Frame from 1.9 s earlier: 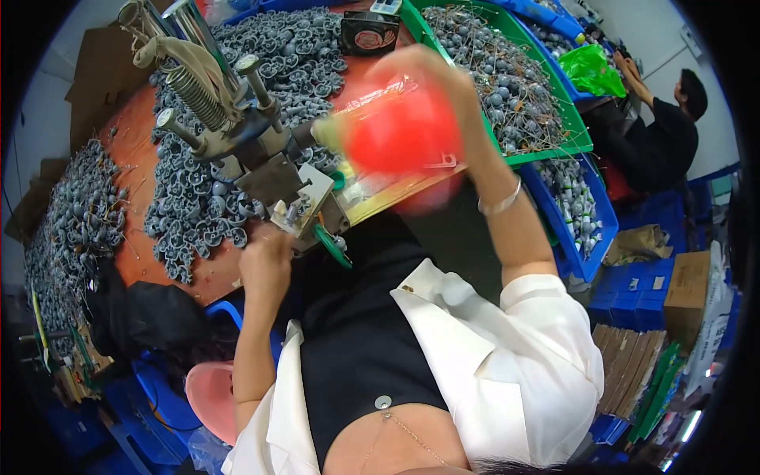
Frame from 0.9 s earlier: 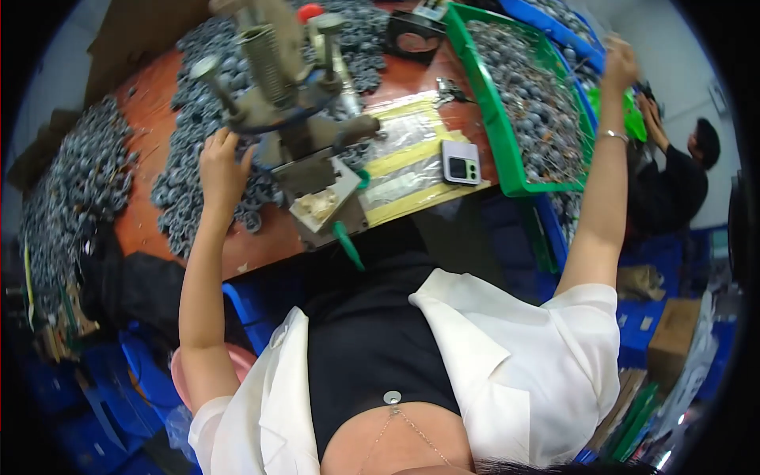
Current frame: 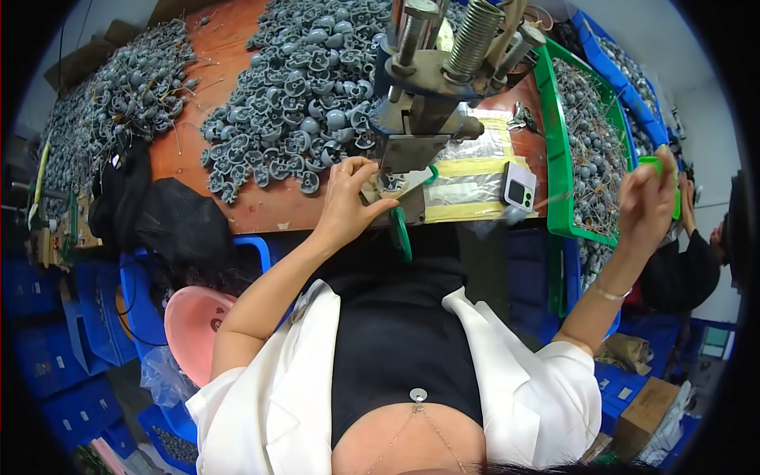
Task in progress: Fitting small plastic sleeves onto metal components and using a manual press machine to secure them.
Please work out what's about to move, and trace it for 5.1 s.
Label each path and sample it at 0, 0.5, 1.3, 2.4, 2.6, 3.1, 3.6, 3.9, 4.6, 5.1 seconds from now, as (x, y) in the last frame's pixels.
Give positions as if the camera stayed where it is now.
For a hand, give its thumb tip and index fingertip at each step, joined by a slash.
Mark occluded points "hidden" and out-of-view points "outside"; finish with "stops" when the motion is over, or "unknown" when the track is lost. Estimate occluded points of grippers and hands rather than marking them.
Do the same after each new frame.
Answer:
press lever with red ball knob: (444, 33) (444, 33) hidden hidden hidden hidden (496, 251) (506, 150) (443, 30) (443, 30)
wire with grey ball: (515, 214) (473, 260) (399, 223) (392, 221) (384, 201) (389, 201) (380, 192) (357, 195) hidden hidden
grey plastic half shell: (378, 180) (390, 181) (390, 181) (390, 181) (390, 181) (390, 181) (373, 188) (362, 193) hidden hidden
grey plastic half shell: hidden (350, 92) (372, 190) (381, 204) (382, 187) (386, 182) (365, 187) (353, 191) hidden hidden
left hand: (390, 194)/(378, 163) (349, 102)/(349, 89) (361, 197)/(363, 182) (386, 211)/(382, 198) (380, 192)/(375, 181) (383, 191)/(383, 180) (379, 191)/(377, 181) (366, 206)/(363, 204) (177, 86)/(175, 79) (361, 126)/(365, 111)
right hand: (654, 184)/(657, 160) (482, 241)/(484, 245) (393, 211)/(407, 222) (396, 201)/(400, 193) (396, 195)/(403, 194) (463, 133)/(458, 132) (463, 235)/(487, 220) (525, 142)/(539, 117) (620, 97)/(622, 92) (668, 127)/(669, 113)

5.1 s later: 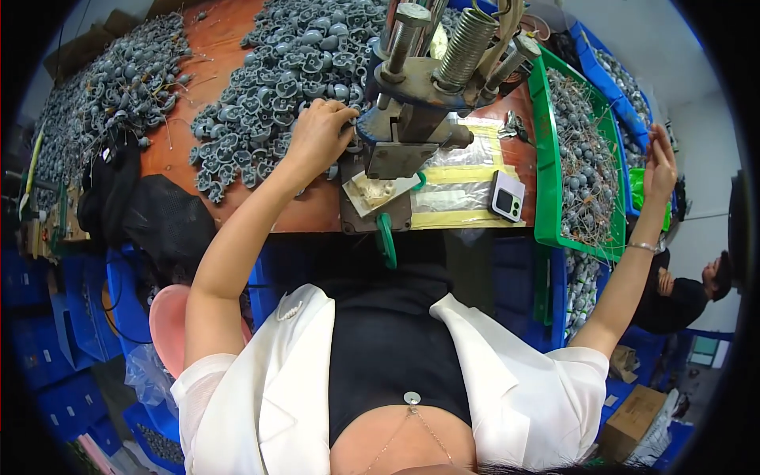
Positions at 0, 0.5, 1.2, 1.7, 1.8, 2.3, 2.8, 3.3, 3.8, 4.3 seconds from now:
wire with grey ball: (635, 154) (555, 231) (442, 250) (421, 260) (420, 233) (389, 228) (391, 226) (375, 217) (379, 204) (400, 216)
grey plastic half shell: (353, 119) (330, 164) (370, 186) (380, 186) stops
grey plastic half shell: hidden hidden hidden (342, 102) (346, 137) (368, 195) (371, 218) (371, 215) (380, 185) (380, 187)
left hand: (352, 129)/(356, 114) (326, 146)/(334, 129) (379, 196)/(379, 172) (343, 120)/(347, 106) (339, 141)/(342, 127) (352, 195)/(361, 182) (378, 225)/(392, 207) (371, 219)/(371, 205) (371, 195)/(372, 185) (372, 194)/(372, 187)
right hand: (661, 140)/(663, 126) (631, 178)/(623, 165) (498, 234)/(491, 236) (432, 230)/(432, 234) (417, 227)/(423, 232) (393, 220)/(403, 230) (402, 211)/(395, 215) (386, 209)/(390, 202) (387, 202)/(392, 183) (470, 43)/(459, 24)

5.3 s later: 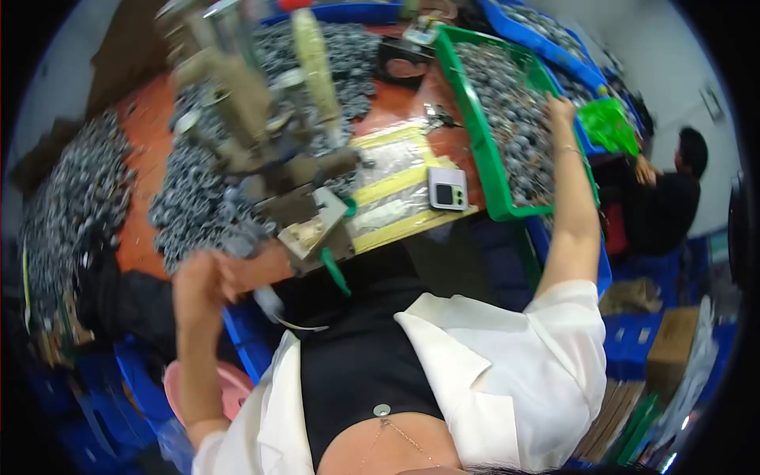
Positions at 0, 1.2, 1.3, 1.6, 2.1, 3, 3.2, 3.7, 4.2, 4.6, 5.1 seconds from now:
wire with grey ball: hidden (401, 227) (398, 235) (389, 226) (381, 268) (332, 262) (332, 261) (325, 251) (337, 245) (320, 243) (318, 245)
grey plastic half shell: hidden (290, 221) (293, 226) (313, 227) stops
grey plastic half shell: hidden hidden hidden hidden hidden (286, 240) (292, 237) (323, 248) (336, 241) (309, 230) (310, 227)
left hand: (198, 254)/(215, 256) (292, 232)/(291, 222) (301, 236)/(300, 227) (316, 238)/(316, 229) (271, 126)/(268, 116) (290, 250)/(288, 232) (287, 246)/(282, 233) (319, 269)/(316, 249) (276, 250)/(239, 233) (306, 242)/(299, 230) (309, 238)/(308, 225)
right hand: (555, 96)/(561, 97) (467, 171)/(451, 162) (460, 174)/(441, 173) (450, 188)/(428, 199) (433, 239)/(424, 259) (332, 260)/(339, 263) (336, 260)/(345, 264) (333, 255)/(339, 262) (336, 239)/(340, 233) (323, 237)/(327, 226) (358, 177)/(359, 177)

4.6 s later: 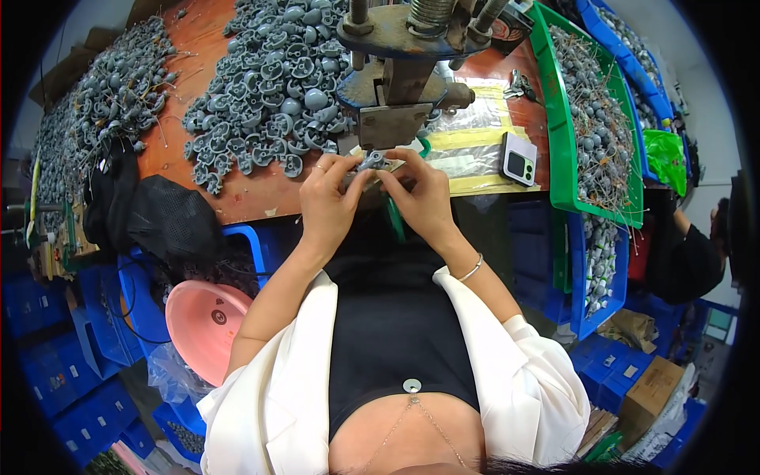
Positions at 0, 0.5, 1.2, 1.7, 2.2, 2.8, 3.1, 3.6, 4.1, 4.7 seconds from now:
press lever with red ball knob: hidden hidden (478, 221) (432, 18) stops
wire with grey ball: (382, 178) (378, 180) (378, 169) (387, 204) hidden hidden hidden hidden hidden hidden
wire with grey ball: hidden hidden hidden hidden hidden (619, 108) (658, 102) (632, 93) (589, 142) (458, 228)
grey plastic half shell: (379, 160) (379, 160) (365, 185) (353, 208) hidden hidden hidden hidden hidden hidden
grey plastic half shell: (373, 162) (375, 159) (359, 184) (346, 207) hidden hidden hidden hidden hidden hidden
grey plastic half shell: hidden hidden hidden hidden hidden hidden (322, 129) (375, 154) stops
left hand: (367, 173)/(362, 159) (369, 170)/(373, 156) (365, 178)/(363, 167) (289, 182)/(310, 196) (241, 87)/(236, 75) (293, 79)/(292, 68) (317, 136)/(313, 124) (366, 168)/(378, 145) (333, 67)/(338, 49) (324, 57)/(335, 44)
right hand: (387, 173)/(394, 162) (441, 119)/(441, 120) (443, 227)/(478, 213) (606, 78)/(607, 75) (633, 107)/(630, 109) (655, 87)/(647, 90) (691, 94)/(682, 87) (676, 95)/(667, 87) (689, 147)/(675, 151) (518, 237)/(515, 239)

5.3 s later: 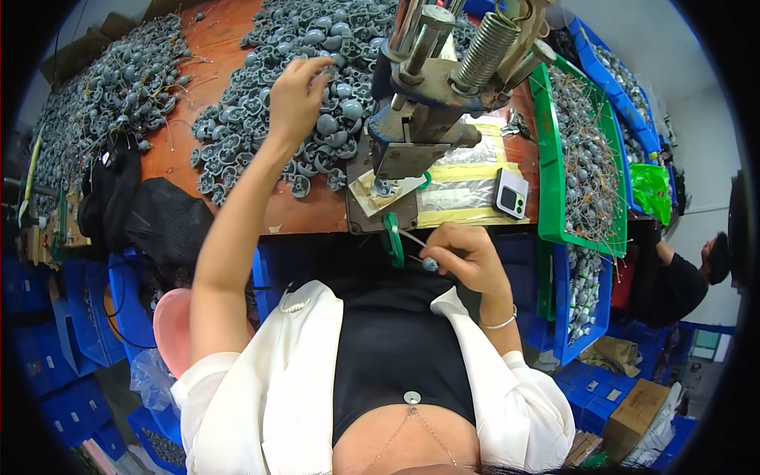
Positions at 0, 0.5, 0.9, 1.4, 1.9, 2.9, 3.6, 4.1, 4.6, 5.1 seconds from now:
press lever with red ball knob: (448, 47) hidden hidden hidden hidden (477, 74) (451, 45) stops
wire with grey ball: (430, 261) (379, 215) (375, 219) (416, 236) (384, 210) (399, 225) (404, 228) hidden hidden hidden
wire with grey ball: hidden hidden hidden hidden hidden hidden hidden hidden (649, 159) (506, 256)
grey plastic half shell: (385, 186) (385, 186) (385, 186) (385, 186) (385, 186) (385, 186) (395, 240) hidden hidden hidden
grey plastic half shell: (329, 68) (345, 187) (369, 206) (408, 214) (378, 200) (378, 184) (384, 237) hidden hidden hidden
left hand: (329, 73)/(332, 60) (332, 180)/(352, 166) (364, 208)/(377, 188) (362, 214)/(364, 191) (378, 215)/(377, 200) (375, 191)/(371, 183) (391, 258)/(391, 266) (143, 98)/(141, 89) (286, 119)/(288, 105) (385, 195)/(386, 182)
right hand: (433, 250)/(431, 255) (377, 214)/(382, 229) (379, 217)/(379, 230) (417, 207)/(416, 206) (393, 203)/(395, 192) (521, 57)/(509, 24) (542, 119)/(548, 109) (635, 130)/(630, 130) (670, 145)/(663, 126) (561, 253)/(550, 244)

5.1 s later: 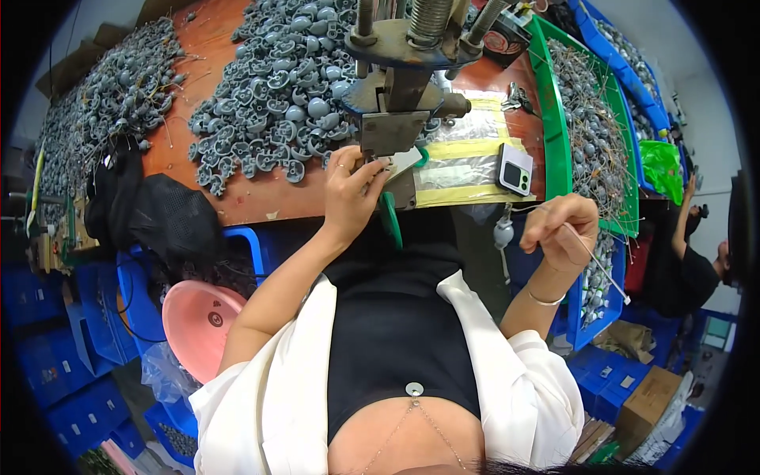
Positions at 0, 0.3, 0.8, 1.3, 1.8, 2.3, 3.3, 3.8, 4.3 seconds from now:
press lever with red ball knob: (437, 18) (437, 18) (437, 18) (437, 18) hidden hidden hidden hidden (453, 13)
wire with grey ball: (505, 233) (465, 235) (462, 241) (440, 232) (389, 200) (391, 196) (382, 195) (379, 180) (400, 196)
grey plastic half shell: hidden hidden hidden (314, 59) (355, 169) (389, 188) (379, 192) (375, 169) (378, 164)
left hand: (382, 175)/(382, 161) (352, 145)/(353, 132) (336, 64)/(344, 56) (314, 76)/(321, 63) (351, 179)/(348, 163) (386, 209)/(389, 192) (384, 203)/(378, 184) (367, 174)/(364, 160) (374, 175)/(374, 163)
right hand: (565, 230)/(553, 220) (532, 228)/(516, 231) (492, 217)/(486, 225) (437, 219)/(428, 218) (391, 196)/(402, 208) (401, 195)/(401, 211) (389, 187)/(395, 180) (391, 178)/(396, 164) outside

